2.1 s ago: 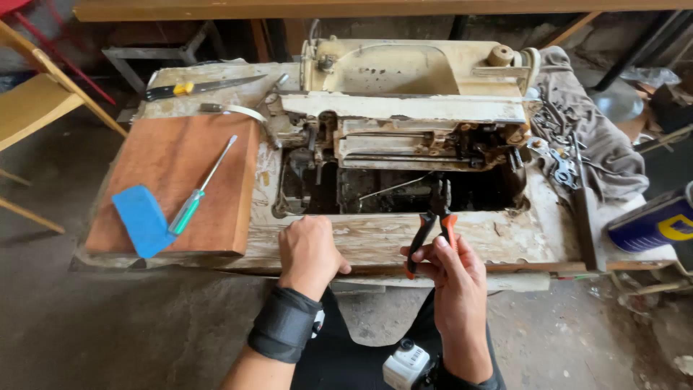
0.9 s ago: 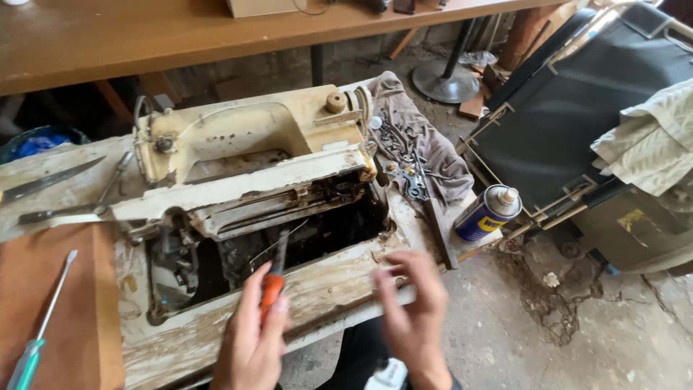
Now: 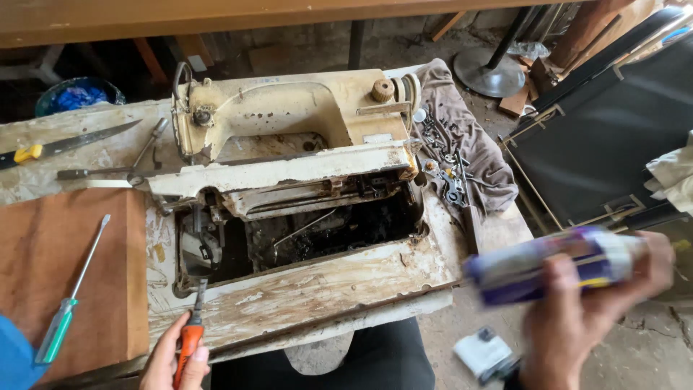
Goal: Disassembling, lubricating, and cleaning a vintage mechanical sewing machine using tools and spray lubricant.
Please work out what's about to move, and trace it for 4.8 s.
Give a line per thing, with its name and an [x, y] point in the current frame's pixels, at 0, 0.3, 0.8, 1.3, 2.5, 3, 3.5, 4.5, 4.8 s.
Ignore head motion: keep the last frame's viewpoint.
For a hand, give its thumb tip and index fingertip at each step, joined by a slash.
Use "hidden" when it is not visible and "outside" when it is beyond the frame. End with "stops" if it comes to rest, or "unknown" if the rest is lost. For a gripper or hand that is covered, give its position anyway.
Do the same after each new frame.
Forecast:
orange and black pliers: [193, 331] [200, 334] [172, 348] [182, 345] [213, 346] [212, 342] [215, 346] stops
blue WD-40 spray can: [552, 266] [489, 234] [397, 273] [374, 298] [408, 245] [371, 232] stops
left hand: [202, 348]/[186, 317] [206, 351]/[193, 314] [178, 363]/[163, 329] [190, 362]/[173, 329] [219, 365]/[205, 327] [218, 361]/[203, 324] [219, 365]/[205, 328] stops
right hand: [572, 261]/[682, 258] [486, 225]/[552, 198] [378, 268]/[422, 217] [355, 287]/[391, 232] [397, 231]/[431, 198] [365, 215]/[399, 185] stops

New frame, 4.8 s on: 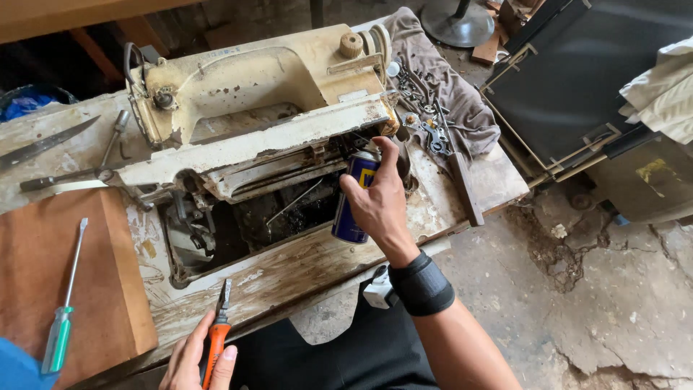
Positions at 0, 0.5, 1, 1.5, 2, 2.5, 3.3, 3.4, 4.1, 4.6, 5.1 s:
orange and black pliers: [220, 329] [222, 325] [208, 338] [179, 367] [174, 379] [176, 377] [180, 374] stops
blue WD-40 spray can: [357, 194] [359, 193] [294, 246] [221, 250] [214, 239] [214, 238] [218, 234] [226, 228] [235, 247] [218, 254] [220, 248]
left hand: [230, 347]/[207, 313] [232, 343]/[211, 310] [219, 353]/[195, 319] [192, 384]/[166, 348] outside/[160, 361] outside/[164, 355] outside/[168, 349] outside/[165, 350] outside/[168, 351] [195, 389]/[171, 353] outside/[169, 351]
right hand: [348, 175]/[379, 138] [350, 175]/[382, 137] [279, 237]/[290, 178] [203, 247]/[207, 189] [193, 228]/[201, 179] [191, 228]/[199, 181] [196, 222]/[206, 178] [204, 219]/[214, 174] [234, 245]/[246, 175] [194, 246]/[222, 181] [210, 246]/[222, 190]

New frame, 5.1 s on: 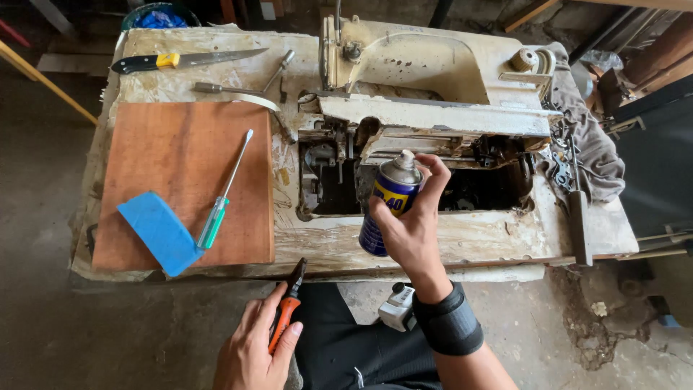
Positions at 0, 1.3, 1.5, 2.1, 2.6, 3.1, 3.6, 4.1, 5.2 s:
blue WD-40 spray can: [389, 204] [375, 195] [377, 194] [380, 194] [354, 197] [352, 192] [352, 191] [357, 193] [376, 211]
right hand: [378, 199]/[417, 154] [354, 182]/[384, 143] [356, 178]/[389, 144] [361, 176]/[393, 144] [335, 183]/[362, 147] [333, 181]/[360, 145] [332, 180]/[358, 144] [338, 182]/[364, 142] [355, 191]/[381, 158]

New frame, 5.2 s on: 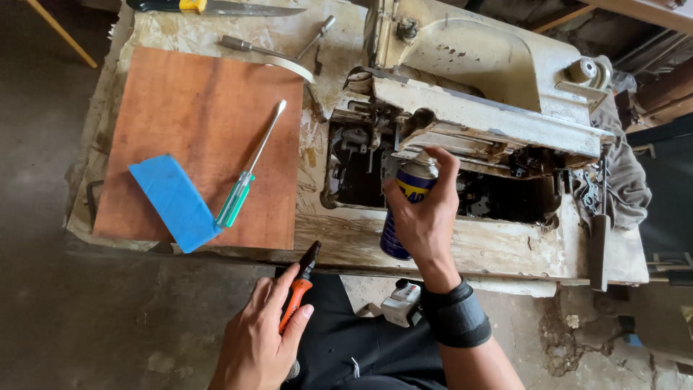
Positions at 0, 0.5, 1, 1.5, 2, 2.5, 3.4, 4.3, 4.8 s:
orange and black pliers: [300, 285] [300, 286] [302, 287] [301, 288] [288, 291] [286, 293] [302, 287] stops
blue WD-40 spray can: [408, 206] [411, 206] [401, 210] [390, 198] [390, 197] [393, 203] [398, 221] [401, 220] [390, 217]
left hand: [309, 306]/[294, 259] [307, 304]/[292, 260] [310, 307]/[295, 261] [309, 309]/[293, 262] [297, 310]/[282, 263] [293, 316]/[280, 265] [309, 309]/[297, 261] stops
right hand: [390, 181]/[425, 151] [394, 179]/[433, 150] [382, 187]/[419, 156] [371, 192]/[399, 154] [373, 188]/[402, 152] [374, 191]/[409, 156] [379, 207]/[410, 172] [384, 204]/[415, 170] [372, 203]/[401, 167]

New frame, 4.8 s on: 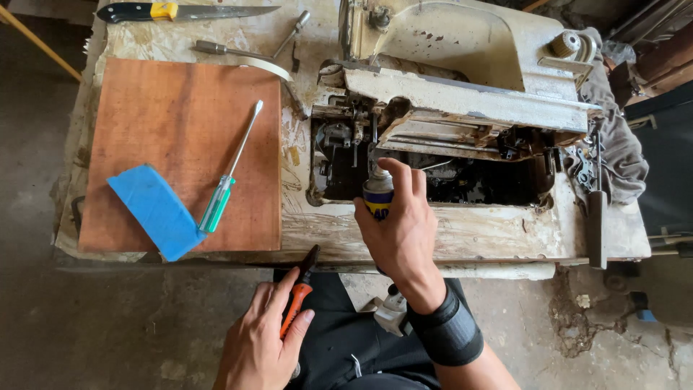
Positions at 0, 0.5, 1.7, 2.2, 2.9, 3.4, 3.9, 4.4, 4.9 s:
orange and black pliers: [301, 290] [297, 292] [381, 280] [411, 269] [414, 267] [416, 266] [409, 260] [447, 243] [506, 255]
blue WD-40 spray can: [379, 212] [384, 214] outside [686, 309] outside outside [690, 256] stops
left hand: [309, 311]/[294, 263] [305, 313]/[291, 264] [388, 299]/[374, 259] [420, 288]/[406, 244] [422, 290]/[409, 242] [421, 288]/[411, 239] [420, 276]/[398, 238] [462, 256]/[432, 238] [542, 307]/[503, 242]
right hand: [359, 200]/[384, 161] [364, 201]/[393, 161] outside outside outside [670, 247]/outside [662, 294]/outside [485, 289]/[474, 268] [509, 268]/[494, 267]

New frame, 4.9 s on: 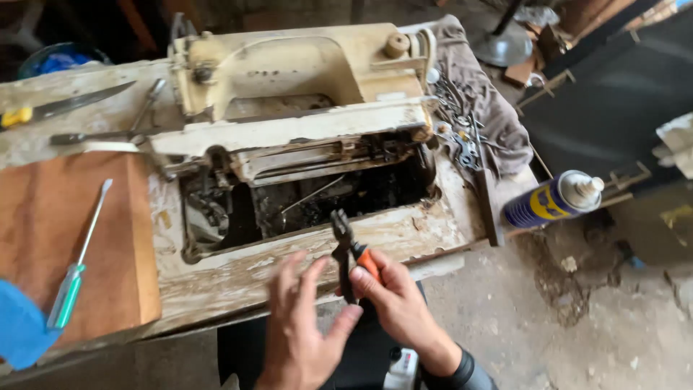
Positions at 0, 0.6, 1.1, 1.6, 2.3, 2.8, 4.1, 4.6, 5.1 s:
orange and black pliers: [353, 258] [404, 200] [420, 188] [416, 189] [417, 197] [416, 191] [419, 183] [419, 187] [413, 188]
left hand: [362, 308]/[318, 253] [284, 307]/[258, 292] [282, 315]/[255, 296] [285, 308]/[260, 294] [289, 303]/[266, 286] [350, 190]/[337, 164] [382, 89]/[383, 110] [392, 89]/[391, 102] [391, 89]/[393, 104]
right hand: [354, 271]/[347, 272] [418, 197]/[403, 204] [437, 184]/[421, 196] [432, 185]/[421, 199] [437, 189]/[422, 205] [428, 186]/[416, 200] [435, 176]/[424, 192] [438, 180]/[426, 195] [425, 183]/[416, 199]

